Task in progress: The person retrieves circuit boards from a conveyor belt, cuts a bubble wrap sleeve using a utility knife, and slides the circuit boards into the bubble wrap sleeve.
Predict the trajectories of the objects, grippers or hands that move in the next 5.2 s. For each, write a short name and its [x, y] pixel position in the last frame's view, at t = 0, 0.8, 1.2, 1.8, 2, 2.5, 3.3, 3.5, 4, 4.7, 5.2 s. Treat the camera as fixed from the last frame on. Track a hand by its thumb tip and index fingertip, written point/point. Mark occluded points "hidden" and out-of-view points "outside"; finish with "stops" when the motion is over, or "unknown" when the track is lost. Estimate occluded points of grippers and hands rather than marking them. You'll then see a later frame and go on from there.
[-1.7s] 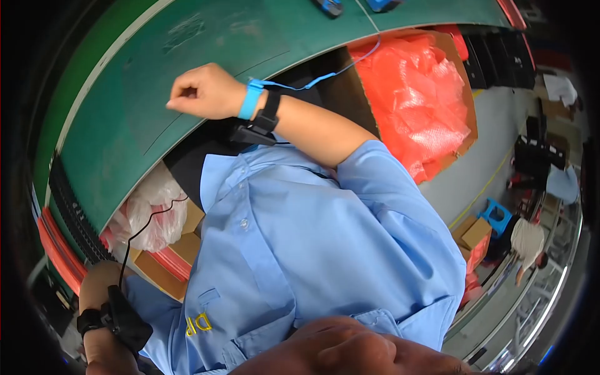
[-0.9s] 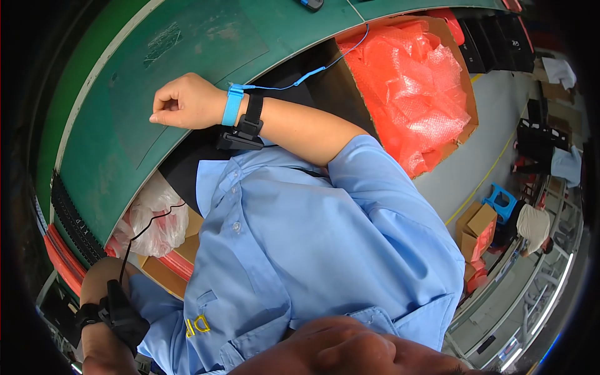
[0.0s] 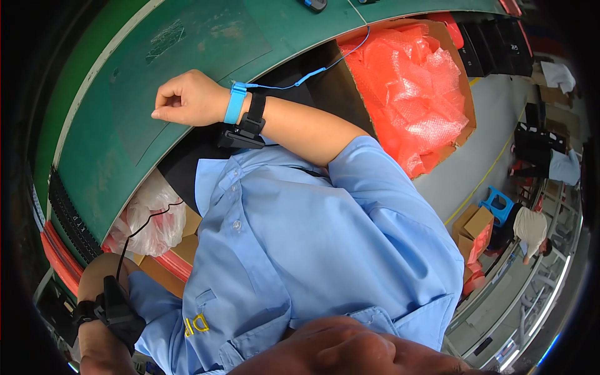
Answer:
white keyboard circuit board: hidden hidden hidden hidden hidden hidden hidden hidden hidden [30, 156] [34, 143]
right hand: [157, 118]/[163, 114] [156, 118]/[163, 114] [156, 119]/[163, 114] [159, 118]/[166, 113] [158, 119]/[164, 113] [258, 310]/[232, 302] [273, 220]/[268, 207] [155, 139]/[197, 132] [183, 97]/[208, 93] [191, 100]/[206, 99] [188, 109]/[202, 100]

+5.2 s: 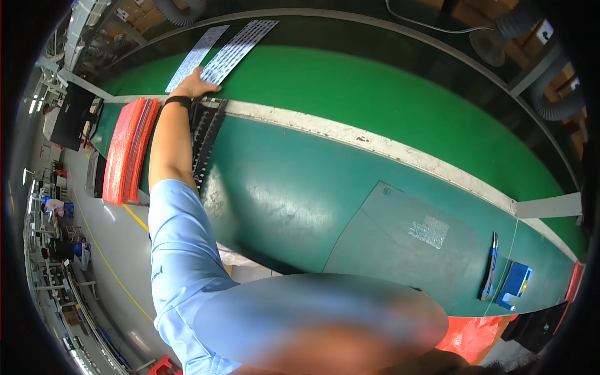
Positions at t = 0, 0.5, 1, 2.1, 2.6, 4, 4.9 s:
white keyboard circuit board: [238, 52] [253, 144] [242, 162] stops
white keyboard circuit board: [196, 56] [196, 56] [196, 56] [211, 47] [294, 187] [401, 370] [401, 370]
pink bubble wrap sleeve: hidden hidden hidden hidden hidden [477, 331] [457, 351]
left hand: [218, 88]/[200, 68] [234, 211]/[202, 169] [187, 128]/[176, 123] [191, 64]/[192, 62] [220, 228]/[237, 221] [429, 363]/[438, 357] [463, 339]/[473, 327]
right hand: [393, 298]/[406, 307] [398, 298]/[406, 310] [399, 297]/[406, 310] [391, 302]/[406, 310] [395, 302]/[406, 313] [487, 320]/[484, 324] [434, 360]/[459, 352]

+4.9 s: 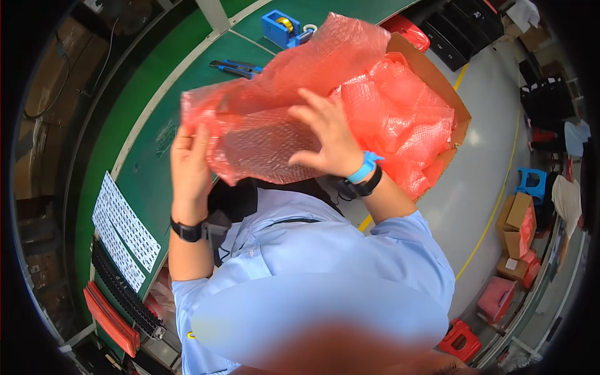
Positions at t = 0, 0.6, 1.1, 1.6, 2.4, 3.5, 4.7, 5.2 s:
pink bubble wrap sleeve: [272, 127] [197, 206] [158, 267] [171, 261] [201, 250] [253, 176] [158, 277] [167, 215]
left hand: [211, 128]/[213, 111] [88, 269]/[84, 255] [114, 328]/[101, 302] [132, 328]/[118, 304] [165, 286]/[168, 274] [221, 170]/[225, 166] [119, 309]/[114, 304] [139, 245]/[139, 240]
right hand: [294, 158]/[292, 120] [353, 118]/[354, 93] [255, 199]/[237, 183] [257, 195]/[246, 180] [196, 137]/[191, 135] [255, 191]/[249, 189] [255, 216]/[237, 197] [247, 215]/[243, 211]

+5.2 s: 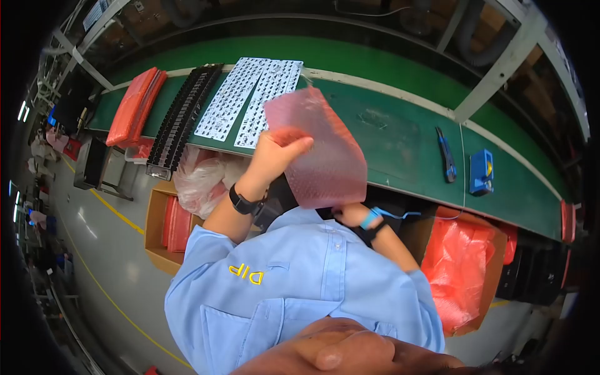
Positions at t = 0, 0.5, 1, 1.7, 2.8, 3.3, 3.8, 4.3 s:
pink bubble wrap sleeve: [319, 150] [369, 170] [346, 170] [341, 178] [366, 173] stops
blue and black utility knife: [446, 155] [446, 155] [446, 155] [446, 155] [443, 145] [422, 153] [388, 162] [396, 169]
left hand: [307, 138]/[308, 136] [353, 175]/[355, 176] [337, 152]/[342, 157] [348, 160]/[352, 157] [370, 155]/[370, 139] [366, 161]/[371, 150] stops
right hand: [337, 219]/[336, 213] [386, 166]/[386, 164] [370, 161]/[367, 160] [355, 169]/[354, 168] [433, 153]/[444, 151] [421, 161]/[428, 151] [392, 165]/[398, 159] [401, 172]/[407, 166]

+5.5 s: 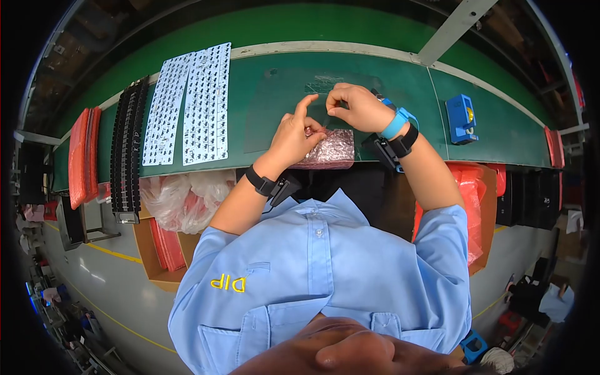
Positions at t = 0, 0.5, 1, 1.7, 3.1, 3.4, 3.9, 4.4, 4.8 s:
white keyboard circuit board: [206, 102] [206, 102] [206, 102] [206, 102] [207, 92] [199, 94] [334, 95] [335, 106] [318, 127]
pink bubble wrap sleeve: [328, 150] [329, 149] [327, 150] [327, 149] [308, 120] [311, 122] [287, 108] [288, 118] [342, 104]
left hand: [324, 137]/[316, 95] [323, 136]/[318, 95] [322, 136]/[318, 97] [324, 135]/[317, 93] [212, 132]/[193, 117] [194, 125]/[193, 125] [319, 163]/[315, 154] [292, 101]/[295, 96] [259, 102]/[278, 72]
right hand: [331, 111]/[332, 109] [418, 107]/[419, 105] [489, 170]/[490, 166] [430, 155]/[447, 137] [299, 150]/[302, 132] [301, 139]/[302, 131] [338, 121]/[325, 108] [345, 134]/[336, 119] [332, 172]/[320, 163]

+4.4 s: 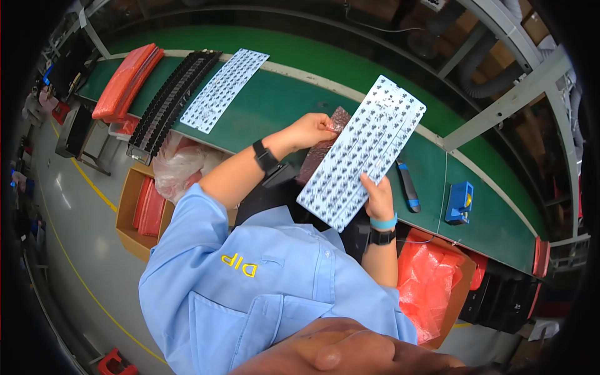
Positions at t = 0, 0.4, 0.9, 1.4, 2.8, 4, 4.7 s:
white keyboard circuit board: [363, 153] [348, 162] [338, 165] [346, 167] [431, 111] [333, 156] [333, 154]
pink bubble wrap sleeve: [323, 145] [376, 147] [384, 158] [386, 177] [333, 178] [333, 156] [333, 154]
left hand: [332, 134]/[336, 131] [324, 115]/[344, 102] [313, 132]/[336, 116] [324, 145]/[343, 125] [302, 214]/[309, 211] [301, 198]/[308, 198] [299, 194]/[302, 201]
right hand: [364, 175]/[361, 162] [343, 200]/[335, 190] [336, 201]/[328, 190] [391, 181]/[432, 113] [487, 91]/[483, 82] [318, 201]/[317, 188] [317, 204]/[315, 192]

